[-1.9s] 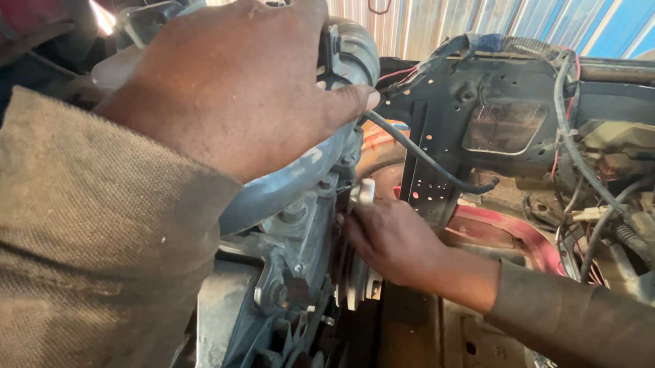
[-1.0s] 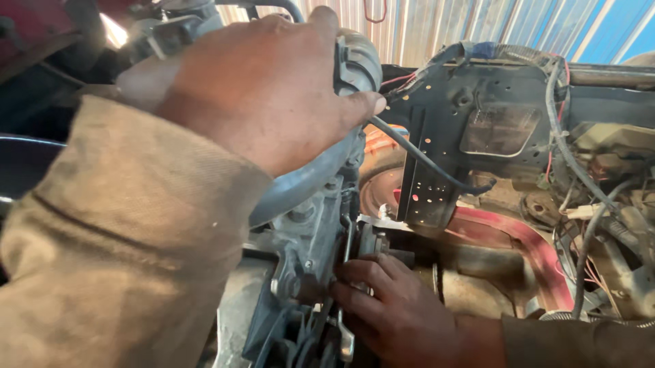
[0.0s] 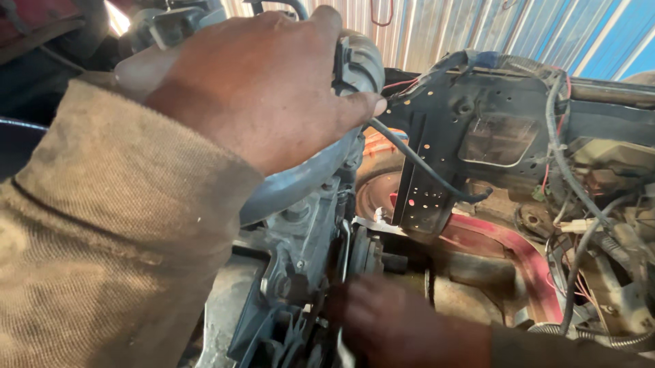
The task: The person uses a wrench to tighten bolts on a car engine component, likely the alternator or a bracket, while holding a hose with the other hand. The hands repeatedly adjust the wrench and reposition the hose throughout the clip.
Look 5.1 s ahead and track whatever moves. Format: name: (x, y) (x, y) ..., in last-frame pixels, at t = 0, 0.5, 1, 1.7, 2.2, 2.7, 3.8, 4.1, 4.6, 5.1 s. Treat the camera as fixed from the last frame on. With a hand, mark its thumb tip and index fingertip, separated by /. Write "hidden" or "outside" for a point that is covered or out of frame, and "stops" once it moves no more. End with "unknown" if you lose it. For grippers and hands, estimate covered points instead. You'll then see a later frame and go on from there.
silver ring wrench: (343, 284) (361, 174) (374, 166) (366, 154) (341, 292) (355, 276) (372, 158) (372, 160) (370, 189) (376, 173)
left hand: (361, 103)/(307, 38) (364, 103)/(326, 50) (364, 105)/(320, 66) (365, 102)/(317, 82) (326, 109)/(341, 89) (363, 106)/(325, 55) (356, 107)/(319, 75) (354, 104)/(317, 80) (357, 108)/(319, 88) (371, 100)/(327, 61)
right hand: (355, 332)/(330, 309) (361, 181)/(354, 189) (381, 161)/(368, 169) (369, 147)/(360, 157) (348, 333)/(328, 303) (354, 275)/(353, 260) (362, 163)/(364, 158) (362, 180)/(367, 172) (358, 207)/(359, 197) (365, 197)/(361, 188)

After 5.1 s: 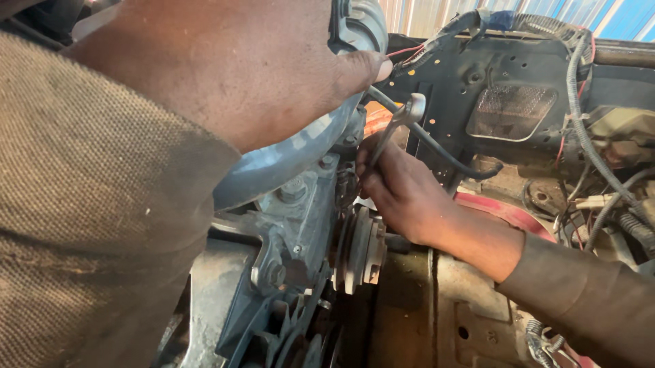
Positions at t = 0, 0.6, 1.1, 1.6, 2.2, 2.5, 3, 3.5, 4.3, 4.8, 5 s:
silver ring wrench: (379, 149) (357, 151) (344, 269) (378, 170) (360, 158) (343, 275) (371, 206) (354, 223) (331, 248) (334, 219) (334, 200)
left hand: (374, 60)/(323, 17) (365, 67)/(313, 44) unknown
right hand: (368, 174)/(363, 165) (350, 179)/(350, 164) (342, 294)/(331, 268) (358, 191)/(367, 200) (349, 171)/(352, 183) (338, 290)/(336, 270) (355, 211)/(354, 212) (344, 203)/(341, 197) (338, 199)/(334, 194) (335, 194)/(329, 198) (329, 193)/(324, 195)

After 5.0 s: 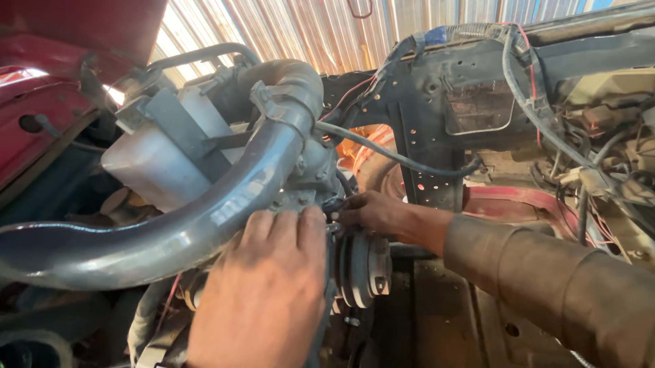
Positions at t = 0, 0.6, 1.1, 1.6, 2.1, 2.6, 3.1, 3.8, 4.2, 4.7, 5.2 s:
silver ring wrench: (330, 225) (329, 268) (317, 223) (326, 271) (318, 217) (320, 215) (334, 230) (339, 233) (331, 248) (336, 240) (330, 268)
left hand: (300, 265)/(301, 220) (340, 324)/(323, 315) (296, 241)/(292, 222) (334, 328)/(326, 320) (303, 222)/(298, 196) (316, 211)/(298, 201) (325, 265)/(316, 257) (314, 274)/(318, 253) (320, 293)/(317, 274) (330, 291)/(322, 266) (321, 319)/(323, 301)
right hand: (333, 218)/(331, 220) (331, 223)/(330, 226) (324, 217)/(326, 223) (323, 220)/(327, 226) (324, 218)/(320, 223) (328, 226)/(321, 219) (332, 229)/(325, 224) (333, 227)/(328, 224) (328, 229)/(318, 225) stops

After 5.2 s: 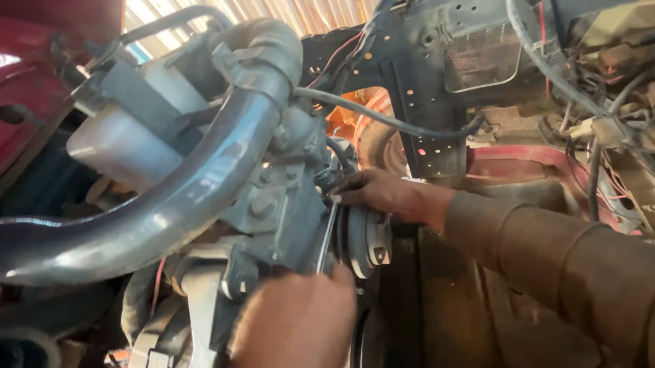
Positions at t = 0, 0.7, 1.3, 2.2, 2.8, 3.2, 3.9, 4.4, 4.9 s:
silver ring wrench: (326, 240) (317, 199) (320, 207) (318, 220) (309, 199) (303, 204) (308, 208) (321, 238) (304, 202)
left hand: (318, 291)/(319, 274) (297, 211)/(275, 204) (293, 246)/(291, 221) (288, 261)/(280, 253) (338, 242)/(319, 236) (292, 228)/(268, 226) (295, 225)/(273, 211) (308, 281)/(301, 267) (278, 231)/(272, 194)
right hand: (326, 200)/(318, 196) (327, 199)/(320, 199) (332, 193)/(326, 194) (339, 199)/(335, 199) (327, 202)/(317, 196) (328, 200)/(317, 195) (334, 198)/(332, 201) (327, 201)/(318, 196) (334, 199)/(331, 200)

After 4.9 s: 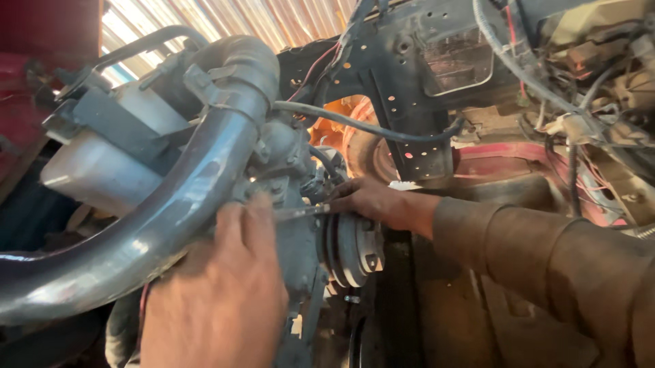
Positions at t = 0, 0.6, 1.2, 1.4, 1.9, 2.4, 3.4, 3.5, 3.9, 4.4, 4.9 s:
silver ring wrench: (291, 214) (313, 255) (302, 211) (296, 212) (293, 211) (317, 252) (315, 241) (306, 232) (291, 201) (315, 254) (292, 209)
left hand: (263, 246)/(254, 209) (309, 284)/(294, 308) (289, 251)/(270, 248) (320, 250)/(299, 242) (276, 233)/(252, 240) (304, 299)/(282, 295) (296, 297)/(282, 300) (296, 271)/(272, 274) (270, 209)/(248, 186) (319, 315)/(310, 316) (268, 224)/(249, 212)

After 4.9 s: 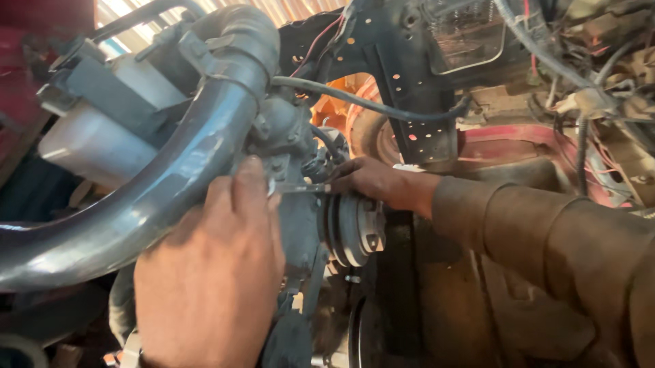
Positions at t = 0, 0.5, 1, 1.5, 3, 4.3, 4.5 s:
silver ring wrench: (293, 188) (302, 205) (321, 250) (337, 254) (314, 123) (345, 245) (356, 194)
left hand: (267, 201)/(247, 189) (292, 233)/(259, 247) (327, 327)/(317, 319) (254, 197)/(207, 163) (217, 159)/(156, 131) (226, 155)/(155, 146) (226, 163)/(160, 147)
right hand: (320, 189)/(316, 190) (321, 191)/(311, 187) (343, 243)/(322, 214) (367, 305)/(330, 295) (311, 151)/(311, 143) (350, 240)/(341, 222) (338, 202)/(345, 188)

